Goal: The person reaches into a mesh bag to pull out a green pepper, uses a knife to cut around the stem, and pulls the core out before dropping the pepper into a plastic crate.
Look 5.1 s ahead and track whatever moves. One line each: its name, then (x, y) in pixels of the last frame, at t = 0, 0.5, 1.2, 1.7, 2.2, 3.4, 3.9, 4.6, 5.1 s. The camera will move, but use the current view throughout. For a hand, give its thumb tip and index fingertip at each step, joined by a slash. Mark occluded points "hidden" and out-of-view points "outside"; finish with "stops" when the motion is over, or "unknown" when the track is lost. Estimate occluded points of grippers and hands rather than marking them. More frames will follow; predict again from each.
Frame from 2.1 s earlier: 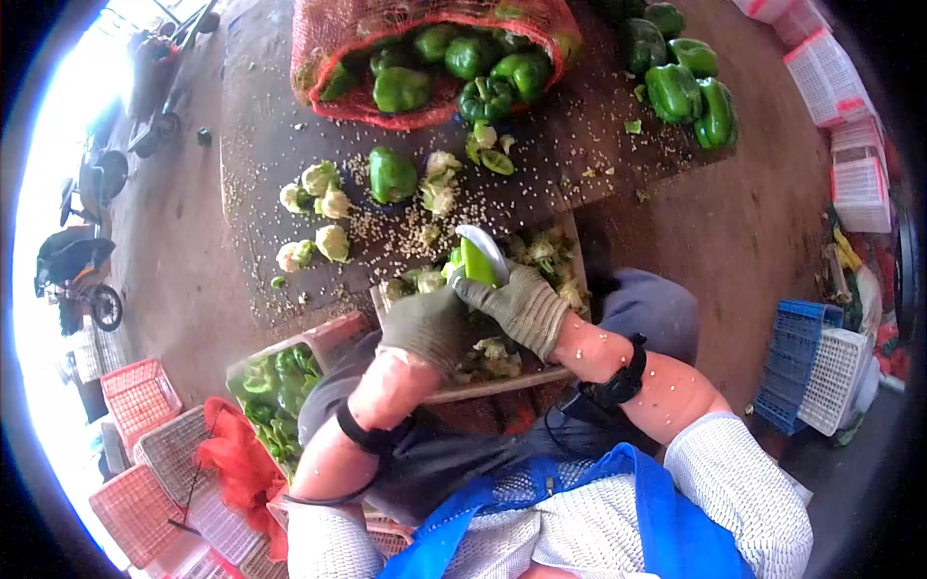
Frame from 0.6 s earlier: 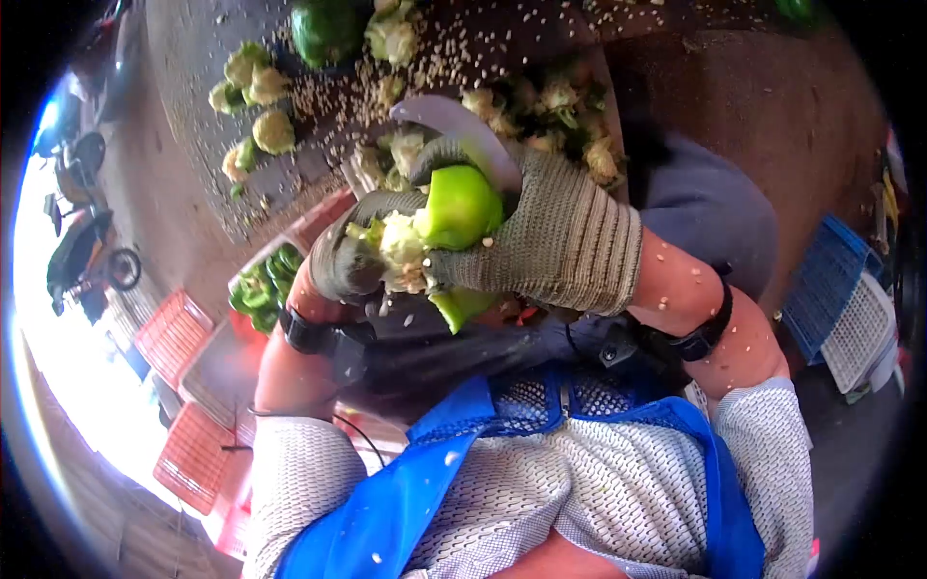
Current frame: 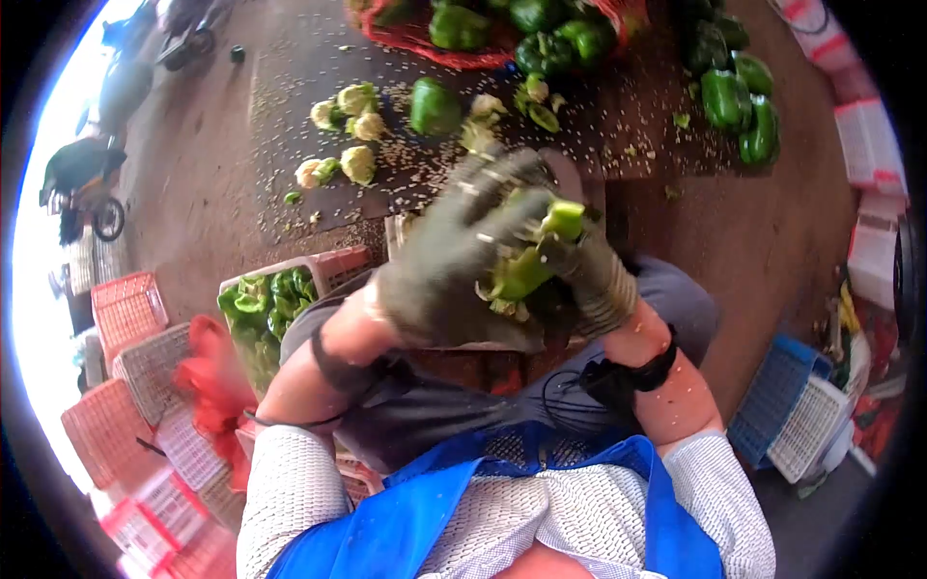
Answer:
curved knife: (565, 177) (426, 403) (376, 409) (407, 393) (492, 375) (599, 107) (576, 146) (581, 170) (485, 175)
green bell pepper: (533, 258) (334, 394) (338, 410) (325, 381) hidden hidden hidden hidden hidden
green bell pepper: hidden hidden hidden hidden hidden hidden hidden (503, 201) (426, 136)
left hand: (520, 332)/(539, 183) (265, 426)/(279, 379) (359, 426)/(345, 415) (346, 422)/(321, 406) (475, 480)/(490, 438) outside outside (520, 251)/(481, 151) (478, 163)/(414, 89)
right hand: (533, 254)/(525, 171) (412, 441)/(398, 358) (374, 427)/(381, 383) (371, 424)/(375, 390) (382, 446)/(360, 398) (590, 124)/(571, 114) (565, 174)/(542, 163) (544, 203)/(539, 196) (469, 200)/(469, 146)

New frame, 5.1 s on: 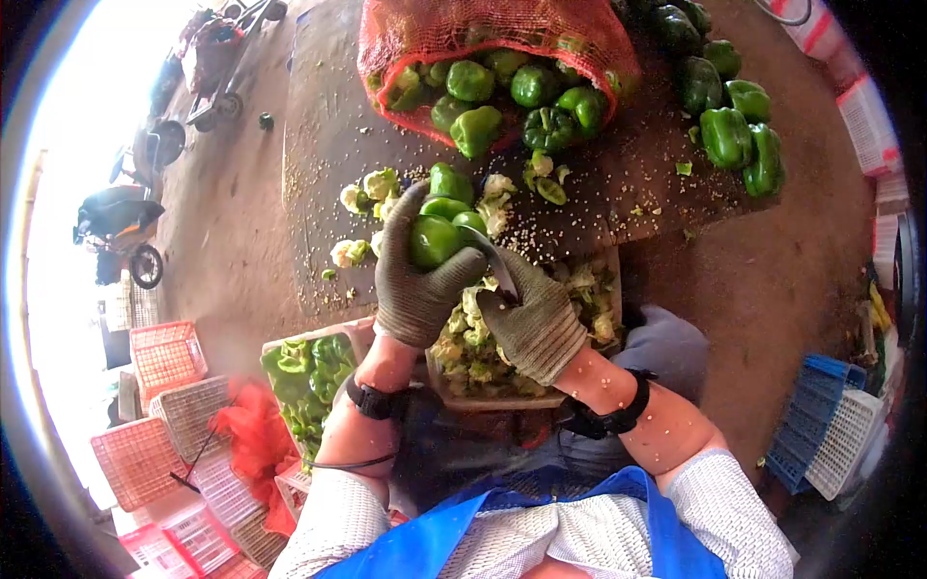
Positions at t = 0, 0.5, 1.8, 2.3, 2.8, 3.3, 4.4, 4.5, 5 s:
curved knife: (495, 263) (470, 277) (539, 250) (533, 256) hidden hidden (508, 286) (503, 275) (505, 274)
green bell pepper: (442, 236) (447, 237) (489, 271) (499, 303) (536, 282) (515, 330) (502, 324) (506, 306) (506, 289)
left hand: (486, 257)/(429, 192) (428, 218)/(398, 187) (482, 293)/(472, 225) (454, 216)/(506, 220) (214, 368)/(257, 347) (369, 471)/(352, 465) (518, 330)/(510, 298) (525, 329)/(523, 306) (515, 308)/(507, 258)
right hand: (483, 287)/(480, 239) (461, 297)/(454, 263) (491, 312)/(506, 207) (497, 314)/(496, 242) (541, 317)/(531, 264) (510, 359)/(499, 318) (479, 356)/(481, 267) (487, 349)/(481, 273) (487, 337)/(494, 247)

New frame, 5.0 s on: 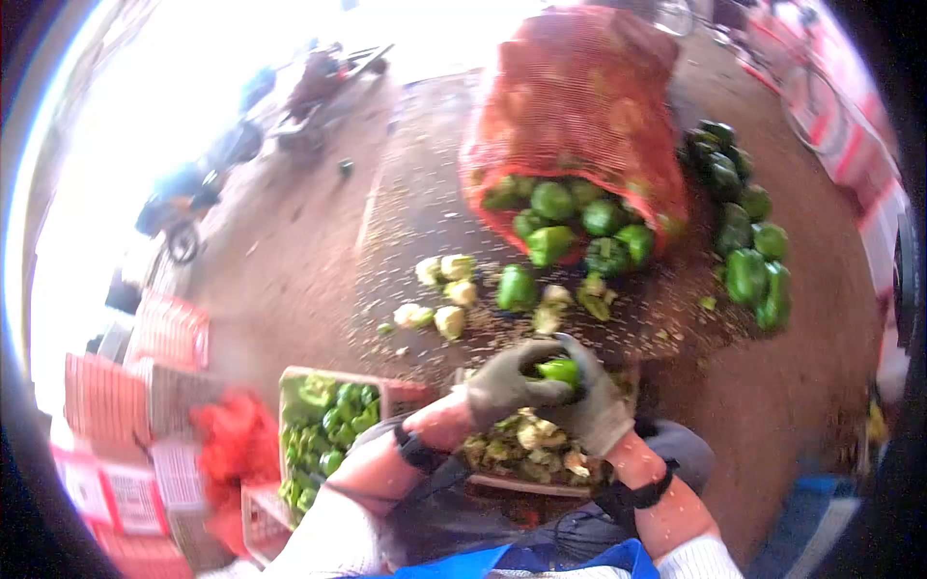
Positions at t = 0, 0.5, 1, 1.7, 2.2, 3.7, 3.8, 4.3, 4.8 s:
curved knife: (559, 362) (568, 358) (580, 364) (568, 345) (580, 342) (526, 459) (564, 434) (646, 361) (639, 366)
green bell pepper: (558, 373) (534, 369) (553, 390) (542, 366) (544, 369) (364, 503) (357, 518) hidden hidden
green bell pepper: (552, 200) (552, 200) (552, 200) (552, 200) (552, 200) (552, 200) (552, 200) (556, 196) (533, 233)
pepper core with green rim: hidden hidden hidden (494, 353) (478, 293) stops
left hand: (563, 387)/(563, 350) (528, 322)/(551, 339) (548, 408)/(568, 362) (496, 342)/(503, 338) (539, 392)/(530, 312) (366, 514)/(348, 501) (341, 504)/(332, 494) (577, 219)/(568, 195) (574, 257)/(554, 201)
right hand: (533, 407)/(556, 340) (507, 401)/(540, 335) (529, 412)/(546, 349) (514, 382)/(535, 333) (548, 366)/(551, 354) (494, 482)/(483, 463) (531, 456)/(522, 436) (620, 376)/(622, 339) (617, 385)/(624, 344)

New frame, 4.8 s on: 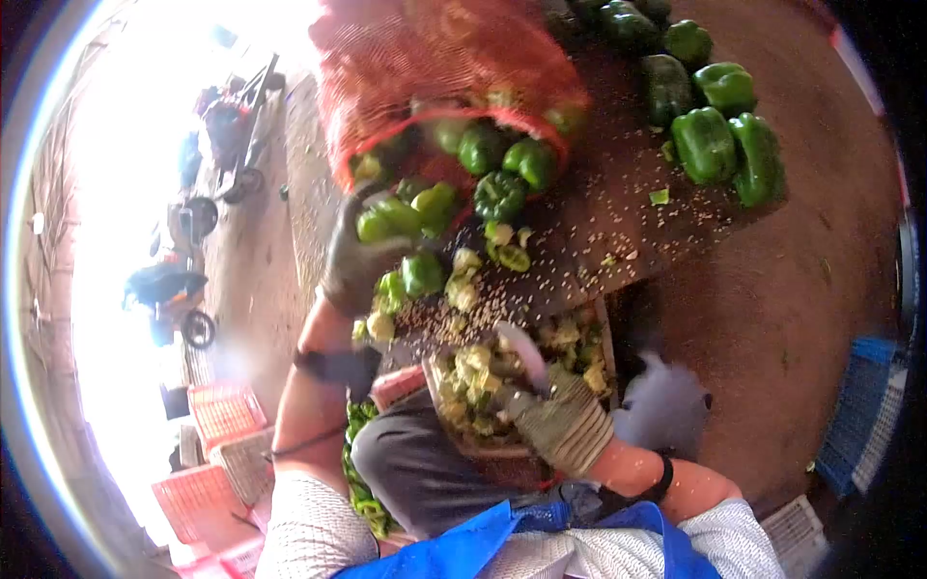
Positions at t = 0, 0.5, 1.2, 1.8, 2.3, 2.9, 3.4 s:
curved knife: (527, 358) (484, 376) (433, 375) (459, 377) (458, 345) (470, 349) (459, 351)
green bell pepper: (388, 221) (437, 380) (383, 322) (437, 387) (446, 346) (470, 352) (437, 340)
left hand: (415, 243)/(383, 183) (470, 420)/(411, 333) (339, 313)/(379, 301) (407, 394)/(434, 354) (399, 327)/(438, 324) (439, 309)/(469, 319) (369, 306)/(423, 306)
right hand: (493, 393)/(499, 333) (457, 413)/(453, 375) (435, 401)/(434, 372) (421, 422)/(422, 346) (443, 377)/(442, 325) (453, 372)/(456, 333) (426, 382)/(434, 325)

